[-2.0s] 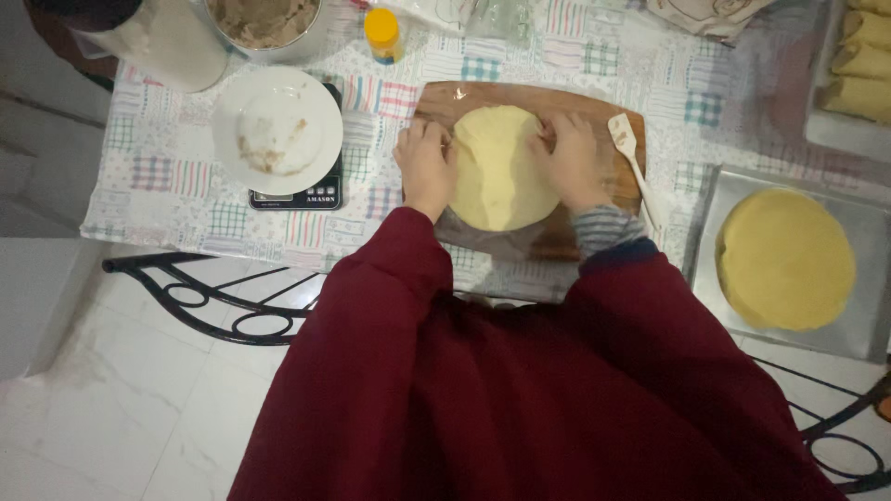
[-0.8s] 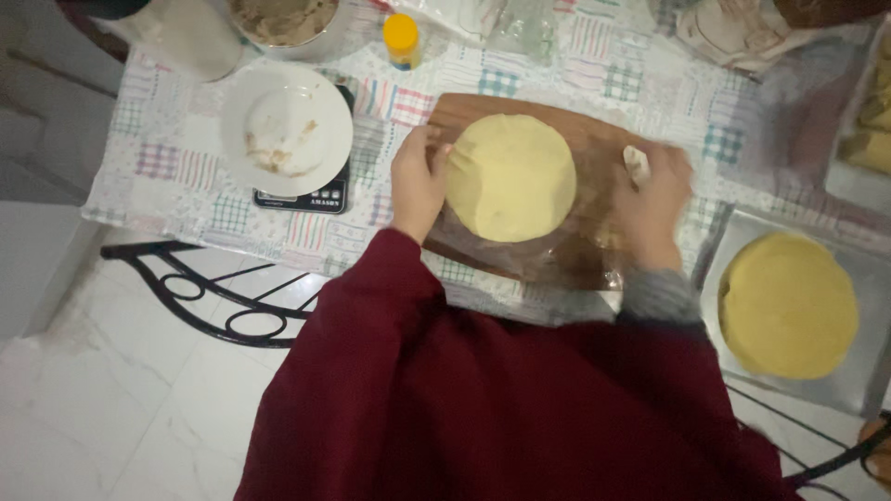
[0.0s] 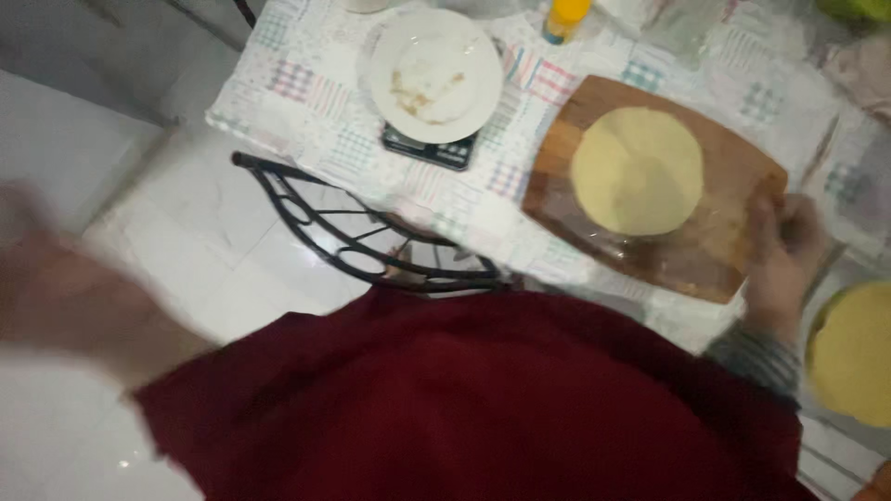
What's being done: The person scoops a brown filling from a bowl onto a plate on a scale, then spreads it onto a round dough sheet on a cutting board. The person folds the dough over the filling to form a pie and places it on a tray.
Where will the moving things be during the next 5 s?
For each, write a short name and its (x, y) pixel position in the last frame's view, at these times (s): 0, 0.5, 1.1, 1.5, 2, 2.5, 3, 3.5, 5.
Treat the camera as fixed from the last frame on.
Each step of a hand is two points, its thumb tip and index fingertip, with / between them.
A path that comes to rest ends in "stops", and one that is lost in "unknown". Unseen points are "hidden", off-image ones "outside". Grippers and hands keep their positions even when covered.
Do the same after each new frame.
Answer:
small white spatula: (616, 200) (421, 174) (439, 169) (533, 30) (513, 7) outside outside (490, 9) (439, 93)
portion of brown filling: hidden hidden hidden hidden hidden hidden (484, 2) (470, 9) (442, 101)
left hand: (39, 182)/outside (392, 88)/(372, 46) (391, 74)/(376, 36) (397, 62)/(389, 13) (404, 76)/(397, 33) (418, 39)/outside (429, 39)/outside (425, 42)/outside (243, 102)/(209, 28)
right hand: (757, 217)/(757, 225) (458, 182)/(439, 143) (455, 183)/(440, 148) (566, 56)/(555, 68) (532, 42)/(521, 67) outside outside (525, 19)/(511, 13) (497, 141)/(477, 115)

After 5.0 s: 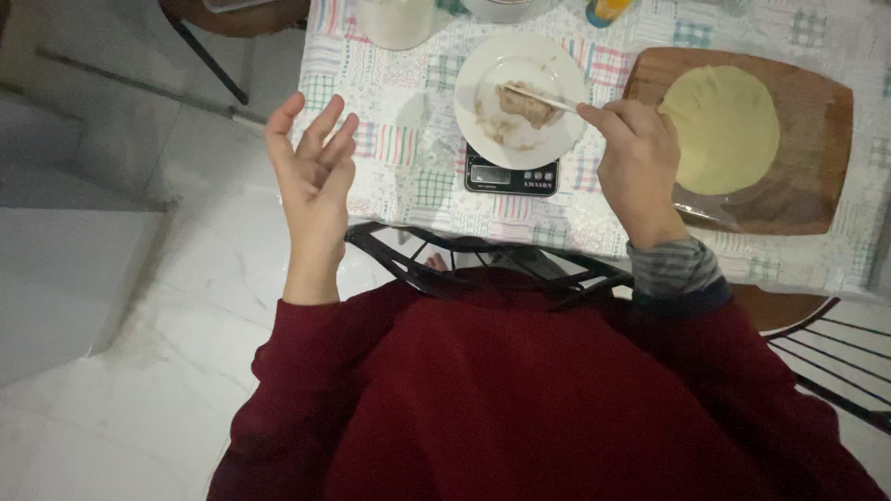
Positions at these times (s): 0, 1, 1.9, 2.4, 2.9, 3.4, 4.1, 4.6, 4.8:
small white spatula: (546, 99) outside (514, 3) outside (571, 69) (544, 97) (597, 39) outside outside
left hand: (343, 163)/(299, 96) (469, 62)/(447, 1) (469, 66)/outside (437, 104)/(427, 22) (353, 180)/(325, 98) (353, 186)/(327, 108) (361, 179)/(336, 98) (446, 93)/(437, 11) (462, 85)/(452, 11)
right hand: (612, 131)/(586, 110) outside (543, 12)/(533, 3) (553, 1)/outside (622, 93)/(606, 82) (607, 131)/(585, 115) (636, 71)/(627, 57) outside outside

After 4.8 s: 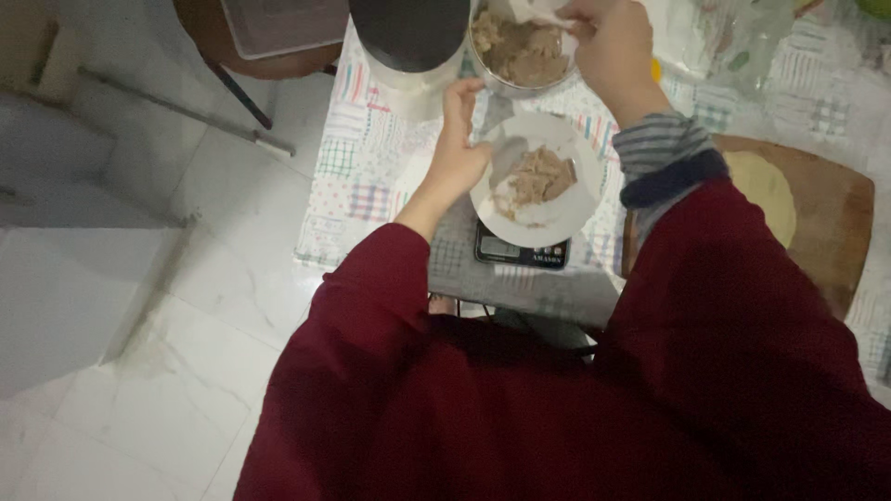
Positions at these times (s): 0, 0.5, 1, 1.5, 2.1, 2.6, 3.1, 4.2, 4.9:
small white spatula: (546, 17) (527, 60) (524, 60) (524, 74) (545, 34) (579, 180) (594, 195) (649, 216) (680, 311)
left hand: (485, 147)/(480, 80) (491, 136)/(481, 72) (484, 143)/(476, 80) (470, 167)/(466, 100) (437, 211)/(428, 144) (385, 272)/(368, 202) (354, 305)/(328, 242) (410, 260)/(391, 218) (484, 199)/(465, 147)
right hand: (576, 27)/(568, 15) (563, 65)/(553, 49) (552, 69)/(540, 66) (549, 77)/(539, 80) (572, 62)/(560, 48) (634, 216)/(610, 200) (659, 243)/(635, 225) (683, 264)/(681, 250) (693, 356)/(693, 337)

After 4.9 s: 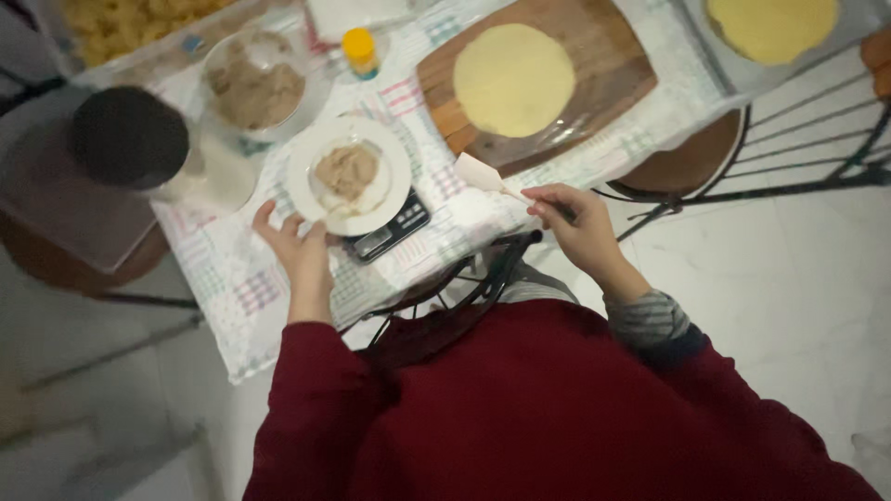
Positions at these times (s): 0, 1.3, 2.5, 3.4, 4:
small white spatula: (501, 185) (684, 56) (628, 142) (609, 198) (606, 163)
white plate: (348, 175) (604, 176) (592, 179) (568, 191) (560, 187)
portion of brown filling: (347, 170) (592, 171) (596, 174) (578, 194) (575, 164)
left hand: (322, 227)/(273, 204) (578, 232)/(563, 191) (548, 217)/(545, 182) (543, 201)/(516, 186) (530, 222)/(525, 199)
right hand: (537, 207)/(527, 194) (666, 140)/(676, 121) (660, 134)/(644, 131) (632, 196)/(615, 196) (626, 161)/(609, 158)

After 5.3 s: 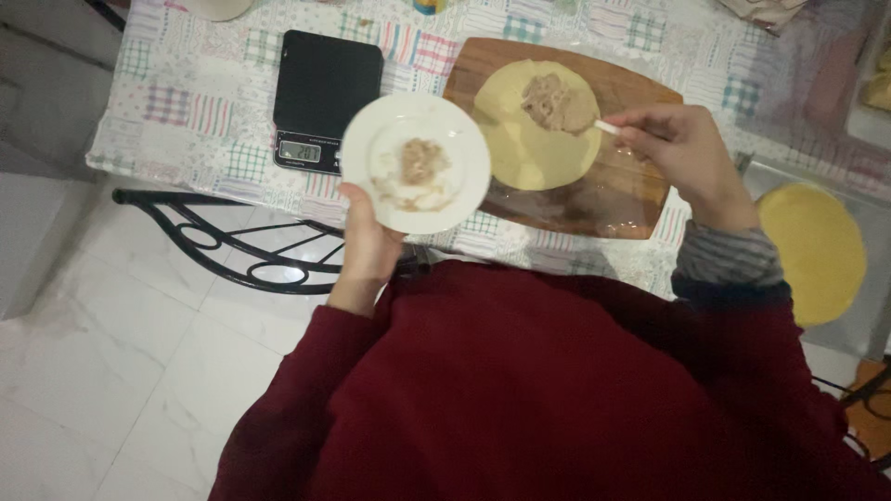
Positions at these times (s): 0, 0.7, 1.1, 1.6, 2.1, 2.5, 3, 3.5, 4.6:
small white spatula: (599, 125) (545, 123) (541, 142) (579, 129) (523, 163) (527, 215) (559, 200) (524, 229) (578, 186)
white plate: (415, 163) (395, 162) (398, 164) (406, 166) (484, 172) (483, 165) (495, 182) (489, 176) (505, 161)
portion of brown filling: (558, 106) (540, 123) (532, 144) (529, 132) stops
left hand: (339, 183)/(389, 156) (318, 191)/(365, 159) (321, 191)/(371, 165) (329, 191)/(377, 163) (422, 180)/(451, 168) (432, 180)/(454, 161) (445, 189)/(464, 170) (464, 210)/(439, 160) (468, 215)/(462, 181)
right hand: (623, 137)/(612, 125) (600, 152)/(580, 137) (592, 169)/(579, 156) (622, 152)/(615, 141) (572, 197)/(564, 180) (565, 240)/(550, 229) (606, 223)/(594, 210) (564, 247)/(552, 233) (621, 215)/(612, 200)

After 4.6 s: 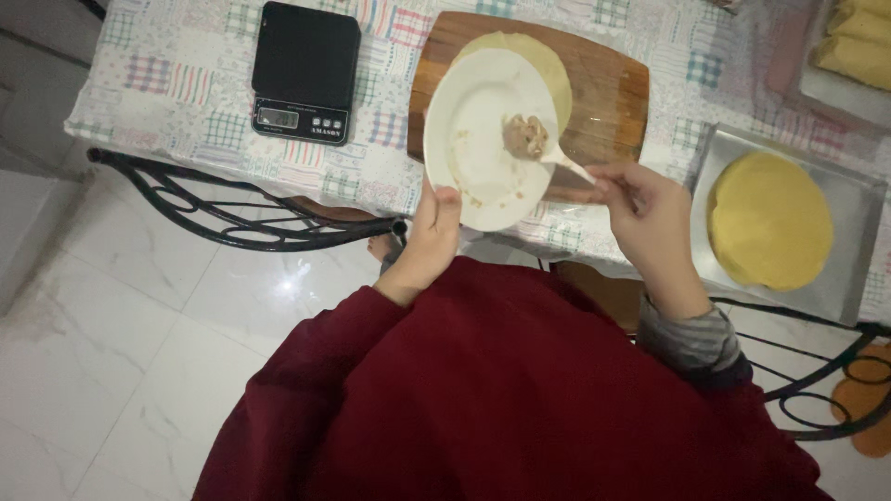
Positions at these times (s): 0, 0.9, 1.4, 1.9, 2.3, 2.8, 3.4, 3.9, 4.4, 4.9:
small white spatula: (560, 157) (583, 122) (568, 99) (582, 87) (596, 90) (528, 79) (596, 33) outside outside outside
white plate: (490, 139) (303, 34) (301, 32) (310, 38) (311, 23) stops
portion of brown filling: (510, 104) (510, 104) (508, 82) (519, 89) (524, 90) (519, 91) stops
left hand: (454, 192)/(448, 160) (246, 52)/(278, 37) (243, 47)/(255, 46) (247, 55)/(252, 66) (276, 70)/(232, 70) (484, 138)/(449, 73) (467, 43)/outside (473, 48)/outside (471, 34)/outside (476, 35)/outside
right hand: (602, 184)/(593, 171) (610, 157)/(605, 145) (596, 133)/(593, 117) (612, 135)/(615, 113) (633, 118)/(625, 101) (574, 110)/(554, 91) (610, 66)/(610, 65) (546, 37)/(562, 27) (553, 20)/(571, 17) (558, 18)/(568, 12)

